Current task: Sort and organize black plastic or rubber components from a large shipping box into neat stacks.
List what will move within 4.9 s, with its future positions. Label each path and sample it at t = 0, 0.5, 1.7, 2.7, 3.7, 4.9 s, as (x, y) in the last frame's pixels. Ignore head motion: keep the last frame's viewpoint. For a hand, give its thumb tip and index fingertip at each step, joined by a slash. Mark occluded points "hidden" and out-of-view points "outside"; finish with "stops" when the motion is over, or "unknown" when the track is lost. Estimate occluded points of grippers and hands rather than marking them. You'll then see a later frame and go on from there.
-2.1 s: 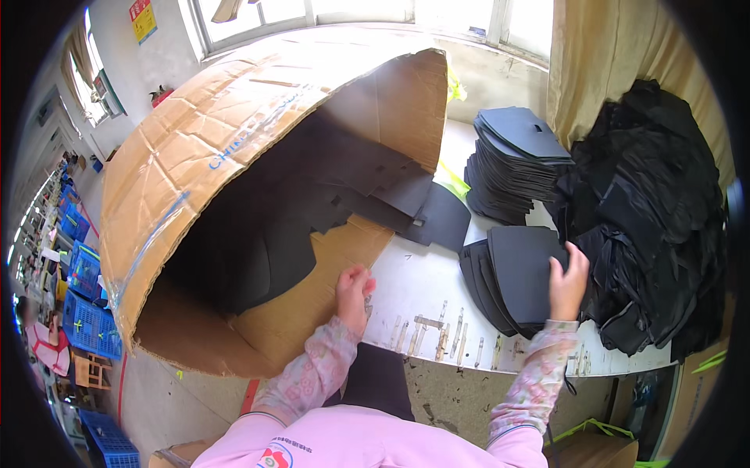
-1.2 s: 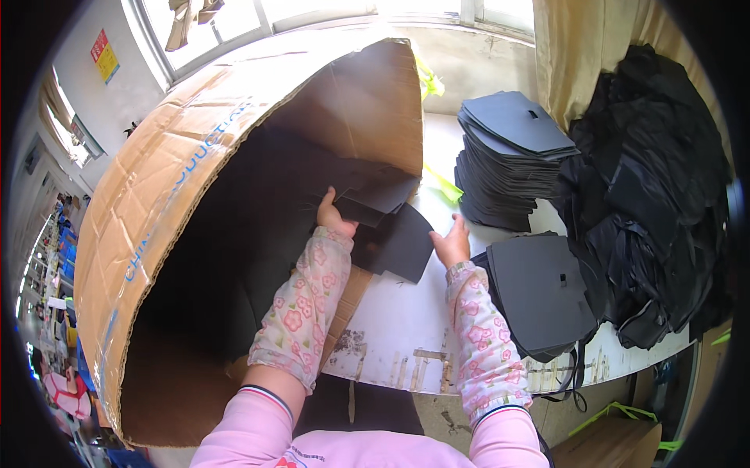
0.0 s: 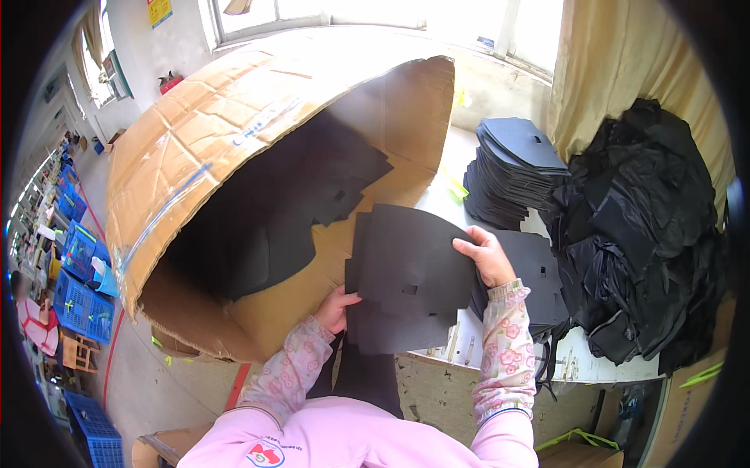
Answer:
bunch of black plastic panels: (410, 276) (454, 202) (404, 271) (393, 303) (527, 278) (527, 278)
bunch of black plastic panels: hidden hidden hidden (332, 192) (332, 192) (369, 226)
left hand: (361, 295)/(369, 284) (373, 307)/(376, 290) (353, 282)/(362, 259) (361, 311)/(359, 287) (330, 328)/(330, 324) (328, 318)/(345, 315)
right hand: (457, 245)/(455, 236) (517, 214)/(516, 201) (452, 254)/(461, 221) (447, 313)/(451, 270) (405, 227)/(405, 220) (402, 235)/(399, 238)

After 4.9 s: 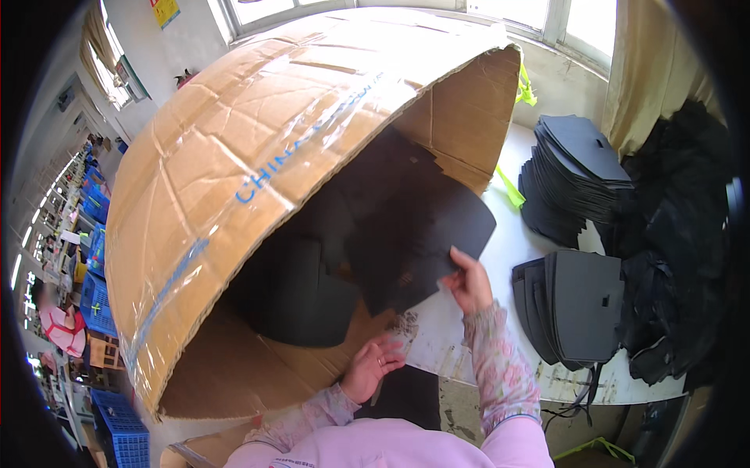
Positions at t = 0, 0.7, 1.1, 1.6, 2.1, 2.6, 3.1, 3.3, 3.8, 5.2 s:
bunch of black plastic panels: (420, 243) (432, 322) (443, 314) (457, 347) (596, 290) (584, 305) stops
bunch of black plastic panels: (299, 292) (299, 292) (299, 292) (299, 292) (299, 292) (299, 292) (293, 301) (316, 299) (423, 306) (419, 304)
left hand: (373, 344)/(390, 339) (378, 346)/(380, 343) (352, 339)/(368, 321) (425, 352)/(416, 317) (403, 347)/(397, 326) (395, 377)/(396, 370) (380, 380)/(383, 374) (380, 377)/(384, 370) (389, 355)/(398, 340) (395, 340)/(397, 320)
right hand: (455, 251)/(452, 254) (473, 356)/(470, 345) (479, 357)/(494, 331) (486, 360)/(506, 333) (609, 350)/(612, 346) (464, 325)/(461, 311) (306, 280)/(312, 271) (333, 286)/(335, 275) (461, 304)/(462, 290) (451, 342)/(458, 329)

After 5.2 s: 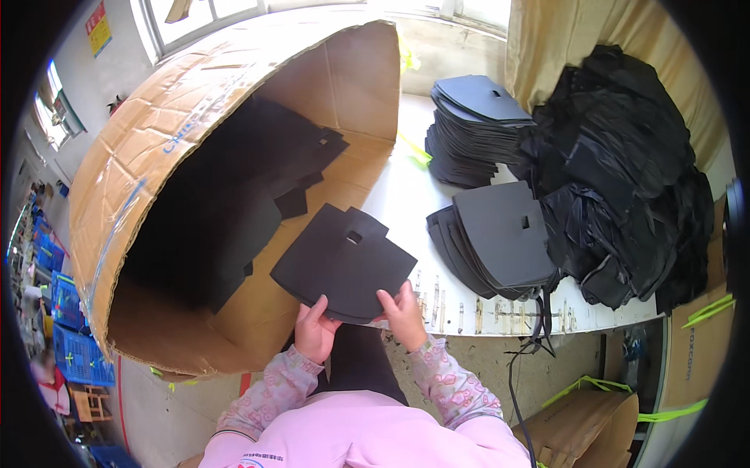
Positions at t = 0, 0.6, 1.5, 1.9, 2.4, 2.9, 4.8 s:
bunch of black plastic panels: (343, 264) (518, 224) (497, 231) stops
bunch of black plastic panels: hidden (295, 168) (289, 166) (287, 171) (313, 173) (375, 193) (331, 258)
left hand: (326, 299)/(325, 282) (324, 318)/(327, 311) (293, 336)/(293, 331) (292, 339)/(292, 335) (295, 334)/(293, 329) (286, 311)/(289, 303) (290, 304)/(296, 298)
right hand: (380, 293)/(386, 282) (546, 262)/(574, 256) (298, 164)/(301, 173) (285, 167)/(286, 177) (318, 177)/(319, 174) (411, 219)/(408, 211) (368, 277)/(387, 246)

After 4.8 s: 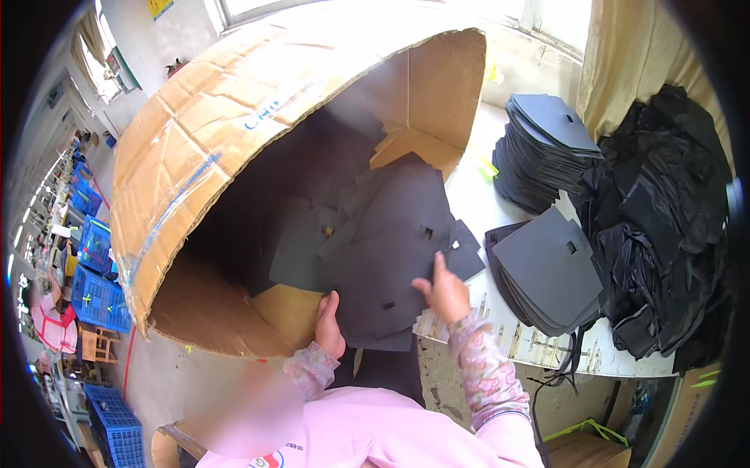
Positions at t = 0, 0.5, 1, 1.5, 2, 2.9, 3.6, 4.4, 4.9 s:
bunch of black plastic panels: (389, 257) (385, 262) (388, 244) (382, 290) (395, 247) (408, 264) (411, 265) (406, 267) (398, 245)
left hand: (334, 294)/(340, 288) (333, 296)/(339, 288) (346, 301)/(345, 293) (345, 297)/(349, 290) (319, 283)/(322, 269) (370, 292)/(335, 249) (362, 256)/(355, 250) (344, 253)/(331, 219) (319, 235)/(318, 224)
right hand: (419, 282)/(444, 254) (440, 254)/(444, 231) (412, 210)/(427, 194) (416, 266)/(426, 229) (459, 243)/(460, 208) (441, 282)/(449, 248) (442, 284)/(450, 257) (441, 288)/(448, 255) (446, 284)/(455, 260)

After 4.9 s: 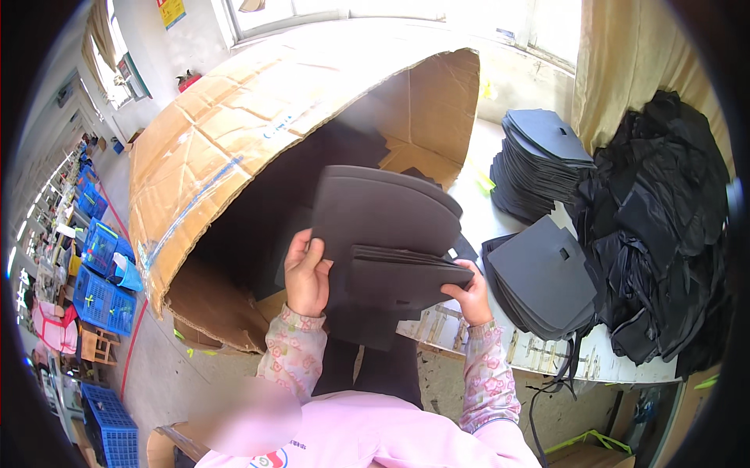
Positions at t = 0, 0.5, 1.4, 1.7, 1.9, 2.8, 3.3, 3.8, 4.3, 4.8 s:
bunch of black plastic panels: (396, 252) (411, 280) (561, 259) (547, 276) stops
bunch of black plastic panels: (403, 203) (403, 203) (403, 203) (403, 203) (403, 203) (426, 206) (409, 224) (389, 268) (388, 276) (387, 259)
left hand: (323, 242)/(322, 232) (348, 291)/(348, 276) (354, 314)/(359, 313) (351, 350)/(363, 364) (350, 336)/(359, 344) (366, 337)/(370, 343) (374, 338)/(382, 356) (318, 289)/(324, 300) (339, 291)/(346, 291) (304, 292)/(308, 280)
right hand: (443, 291)/(451, 268) (450, 289)/(466, 265) (584, 314)/(580, 307) (542, 313)/(536, 306) (445, 267)/(462, 245) (461, 213)/(470, 196) (473, 227)/(477, 207) (443, 276)/(454, 255) (426, 283)/(436, 262) (459, 272)/(468, 254)

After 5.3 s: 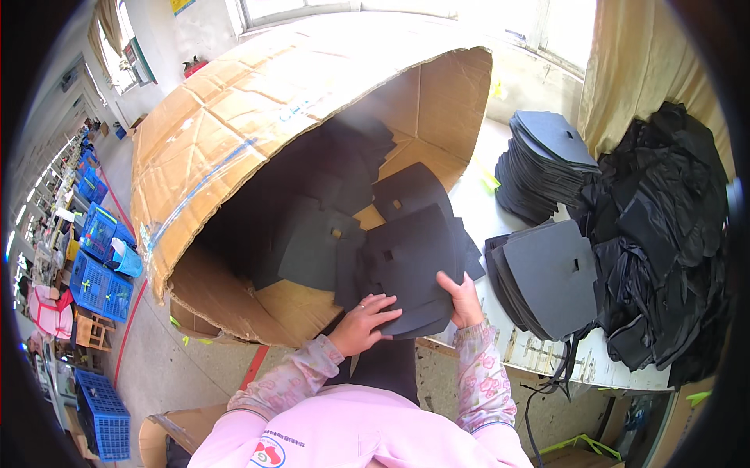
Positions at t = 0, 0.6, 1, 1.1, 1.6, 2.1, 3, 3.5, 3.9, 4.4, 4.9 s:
bunch of black plastic panels: (408, 269) (401, 292) (437, 255) (438, 231) (409, 263) (401, 276) (418, 284) (415, 288) (437, 275) (449, 284) (446, 280)
left hand: (384, 333)/(399, 312) (378, 295)/(344, 242) (359, 311)/(347, 293) (355, 327)/(352, 324) (367, 324)/(365, 319) (394, 336)/(384, 318) (361, 307)/(368, 299) (383, 299)/(386, 280) (418, 360)/(400, 306) (402, 326)/(376, 275) (381, 281)/(388, 255)
right hand: (448, 270)/(445, 262) (446, 303)/(448, 262) (467, 283)/(470, 258) (469, 267)/(469, 240) (400, 276)/(400, 252) (381, 293)/(399, 276) (469, 252)/(460, 232) (458, 231)/(459, 225) (490, 227)/(480, 223) (503, 293)/(497, 266) (486, 332)/(506, 301)

